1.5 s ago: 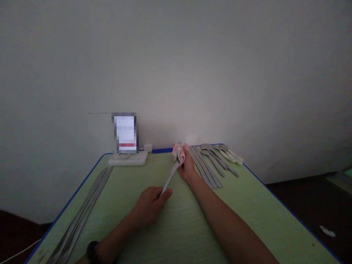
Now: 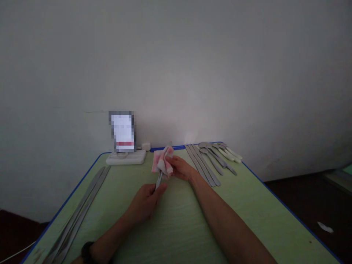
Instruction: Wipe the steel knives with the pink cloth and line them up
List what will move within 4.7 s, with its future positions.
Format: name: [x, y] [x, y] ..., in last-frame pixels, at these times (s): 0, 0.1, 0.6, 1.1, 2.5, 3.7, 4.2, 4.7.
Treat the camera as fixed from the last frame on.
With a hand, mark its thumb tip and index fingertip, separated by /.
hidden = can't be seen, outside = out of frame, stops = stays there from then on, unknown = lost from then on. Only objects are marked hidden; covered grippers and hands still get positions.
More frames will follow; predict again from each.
pink and white cloth: [163, 161] [162, 162] [163, 161] [175, 152] [157, 165] [176, 152] [156, 154] [160, 156]
steel table knife: [162, 172] [162, 168] [163, 172] [170, 176] [162, 158] [166, 181] [158, 168] [163, 177]
left hand: [167, 182]/[156, 200] [164, 179]/[153, 201] [167, 183]/[158, 199] [170, 193]/[161, 209] [161, 177]/[161, 191] [166, 186]/[161, 198] [157, 175]/[155, 188] [163, 180]/[155, 195]
right hand: [165, 157]/[165, 164] [165, 159]/[163, 163] [164, 155]/[164, 161] [176, 145]/[175, 151] [156, 159]/[160, 170] [179, 144]/[175, 149] [161, 159]/[160, 155] [185, 174]/[181, 175]

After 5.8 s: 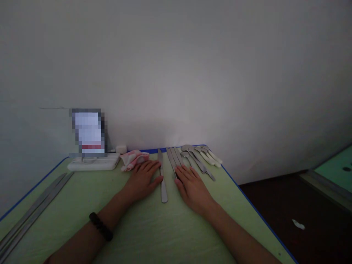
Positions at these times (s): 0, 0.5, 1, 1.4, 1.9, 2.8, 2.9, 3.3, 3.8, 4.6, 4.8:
pink and white cloth: [133, 159] [133, 159] [133, 159] [133, 159] [133, 159] [133, 159] [133, 159] [129, 159] [135, 172] [136, 177] [136, 181]
steel table knife: [162, 177] [170, 176] [172, 177] [172, 176] [172, 175] [169, 173] stops
steel table knife: [40, 212] [40, 212] [40, 212] [40, 212] [40, 212] [40, 212] [40, 212] [56, 207] [88, 207] [108, 193] [112, 187]
left hand: [161, 176]/[161, 163] [171, 176]/[167, 162] [172, 173]/[169, 160] [172, 173]/[173, 161] [174, 177]/[176, 165] [100, 206]/[99, 186] [88, 206]/[77, 188] [86, 209]/[83, 192] [59, 224]/[75, 217] [98, 198]/[105, 193] [99, 196]/[105, 189]
right hand: [177, 181]/[173, 170] [177, 180]/[175, 169] [181, 176]/[180, 168] [185, 171]/[181, 165] [185, 172]/[179, 170] [141, 185]/[132, 168] [135, 182]/[130, 162] [130, 177]/[127, 159] [133, 185]/[133, 179] [133, 195]/[129, 190] [134, 197]/[133, 175]

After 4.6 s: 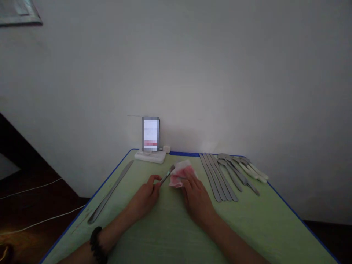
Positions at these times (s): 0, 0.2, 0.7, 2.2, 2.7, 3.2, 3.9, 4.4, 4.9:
pink and white cloth: [181, 174] [182, 177] [184, 181] [183, 169] [182, 169] [182, 168] [180, 168] [187, 165] [178, 175]
steel table knife: [160, 183] [163, 178] [166, 175] [176, 171] [177, 168] [179, 169] [178, 167] [186, 174] [184, 171]
left hand: [159, 183]/[162, 181] [161, 181]/[162, 178] [161, 180]/[163, 178] [172, 181]/[175, 179] [174, 177]/[174, 186] [173, 178]/[175, 176] [174, 178]/[175, 177] [179, 195]/[184, 191] [177, 189]/[176, 200]
right hand: [184, 187]/[179, 183] [183, 189]/[184, 171] [183, 190]/[181, 184] [191, 164]/[185, 163] [188, 167]/[188, 168] [190, 165]/[186, 165] [186, 168]/[183, 169] [190, 162]/[186, 164] [176, 172]/[175, 174]

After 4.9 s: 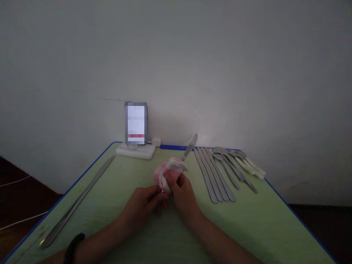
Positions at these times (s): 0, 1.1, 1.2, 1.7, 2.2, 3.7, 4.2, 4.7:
pink and white cloth: [169, 173] [167, 174] [167, 174] [165, 177] [166, 176] hidden [176, 172] [177, 172]
steel table knife: [177, 167] [176, 168] [175, 168] [173, 167] [174, 168] [181, 181] [176, 179] [182, 177]
left hand: [167, 192]/[166, 206] [167, 192]/[165, 208] [167, 193]/[162, 210] [170, 198]/[159, 218] [170, 199]/[160, 219] [166, 196]/[156, 220] [169, 198]/[158, 220] [168, 196]/[169, 210]
right hand: [166, 172]/[165, 173] [164, 174]/[164, 174] [163, 174]/[163, 174] [166, 174]/[164, 181] [171, 170]/[166, 180] unknown

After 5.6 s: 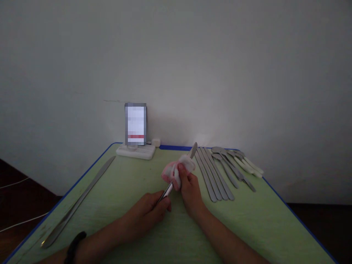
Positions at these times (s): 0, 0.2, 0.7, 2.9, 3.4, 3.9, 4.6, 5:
pink and white cloth: [177, 171] [177, 171] [176, 172] [180, 169] [191, 166] [199, 158] [191, 158] [165, 179]
steel table knife: [177, 177] [177, 178] [175, 179] [175, 186] [181, 186] [181, 184] [176, 183] [164, 191]
left hand: [171, 198]/[167, 212] [170, 199]/[167, 212] [171, 201]/[166, 213] [162, 213]/[163, 214] [161, 217]/[163, 217] [163, 215]/[155, 218] [170, 202]/[154, 228] [173, 205]/[155, 223]
right hand: [180, 164]/[177, 181] [179, 164]/[178, 182] [179, 164]/[177, 181] [184, 162]/[179, 172] [193, 159]/[186, 173] [202, 151]/[191, 160] [199, 150]/[190, 164] [170, 169]/[167, 185]

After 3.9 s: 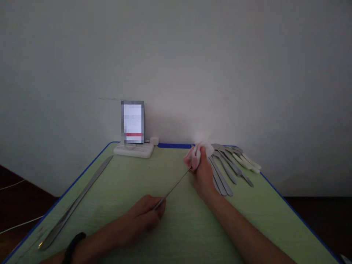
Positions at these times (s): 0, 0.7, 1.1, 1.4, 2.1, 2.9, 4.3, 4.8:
pink and white cloth: [197, 155] [190, 155] [163, 177] [167, 171] [169, 174] stops
steel table knife: [179, 181] [175, 181] [163, 189] [166, 191] [168, 189] [173, 180] [175, 173] [176, 172]
left hand: [162, 212]/[154, 216] [169, 199]/[153, 226] [171, 202]/[154, 221] [172, 212]/[153, 230] [173, 208]/[153, 225] [173, 212]/[159, 231] [172, 203]/[162, 223] [169, 201]/[167, 216]
right hand: [200, 148]/[190, 157] [197, 147]/[188, 161] [168, 167]/[165, 182] [170, 171]/[169, 170] [176, 163]/[170, 166] [174, 164]/[169, 170] stops

